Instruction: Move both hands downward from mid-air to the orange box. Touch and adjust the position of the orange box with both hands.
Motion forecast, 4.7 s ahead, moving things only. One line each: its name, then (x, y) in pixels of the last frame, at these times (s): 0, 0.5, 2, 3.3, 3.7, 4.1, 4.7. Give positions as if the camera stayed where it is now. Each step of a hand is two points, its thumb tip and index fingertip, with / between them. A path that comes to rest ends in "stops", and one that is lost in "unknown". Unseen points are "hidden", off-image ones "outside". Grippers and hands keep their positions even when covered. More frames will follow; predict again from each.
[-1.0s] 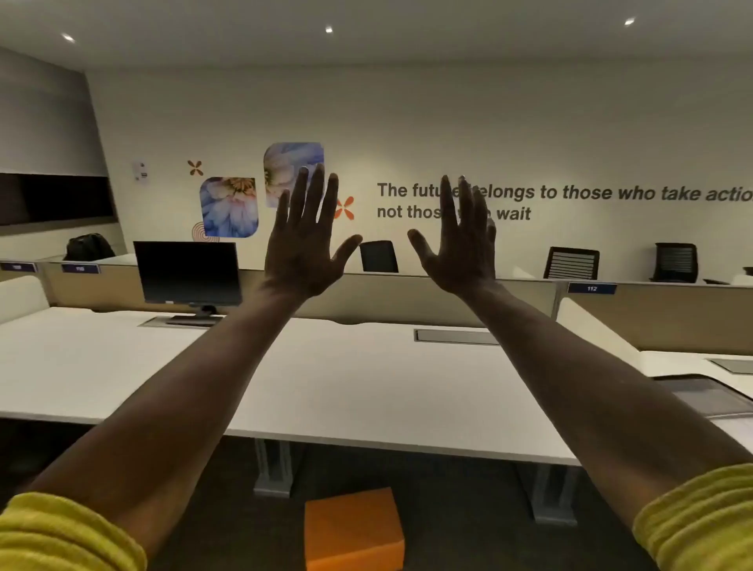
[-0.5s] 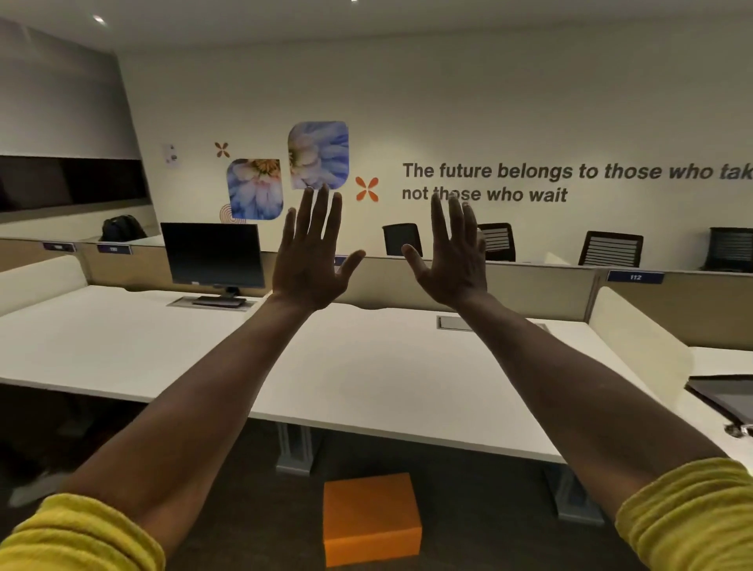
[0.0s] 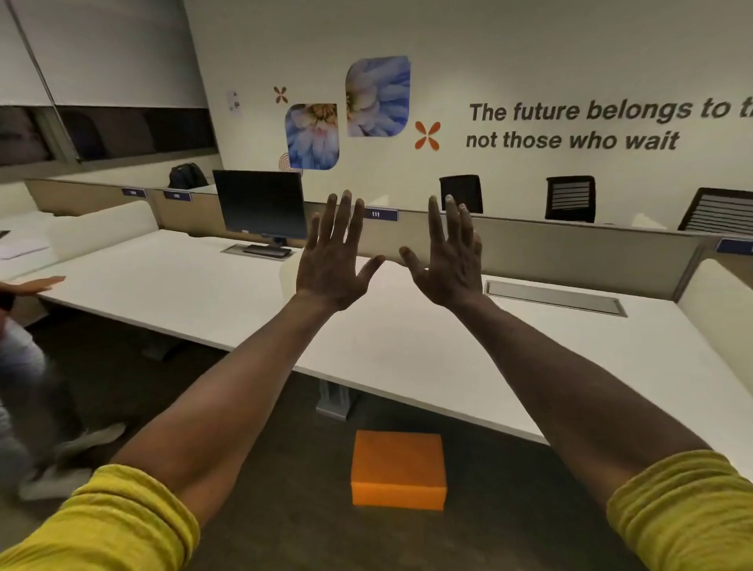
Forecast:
orange box: (399, 469) (399, 469) (399, 469) (399, 469) (399, 465) (397, 492) (397, 487)
left hand: (383, 255)/(355, 203) (382, 308)/(355, 266) (324, 438)/(312, 418) (366, 494)/(358, 475) (361, 490)/(357, 472) (354, 483)/(348, 464) (373, 484)/(359, 468)
right hand: (405, 251)/(436, 203) (389, 309)/(413, 270) (338, 445)/(356, 424) (383, 487)/(398, 468) (391, 500)/(398, 478) (372, 504)/(379, 490) (399, 492)/(423, 483)

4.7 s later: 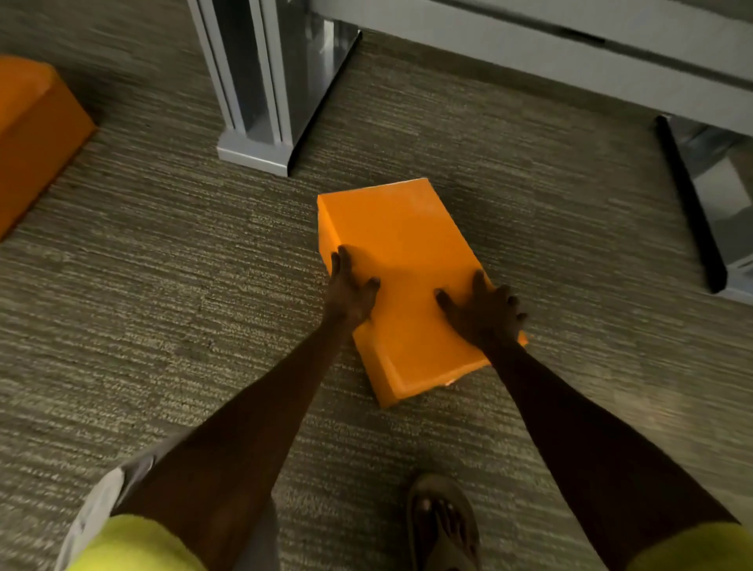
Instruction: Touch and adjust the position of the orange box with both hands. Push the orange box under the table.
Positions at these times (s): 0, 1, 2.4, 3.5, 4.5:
orange box: (412, 286) (407, 274) (341, 205) (327, 189) (325, 180)
left hand: (376, 282)/(336, 252) (378, 364)/(350, 285) (272, 276)/(289, 202) (260, 230)/(292, 204) (279, 269)/(280, 213)
right hand: (436, 294)/(481, 276) (398, 359)/(449, 305) (315, 281)/(349, 221) (329, 241)/(308, 222) (326, 285)/(320, 224)

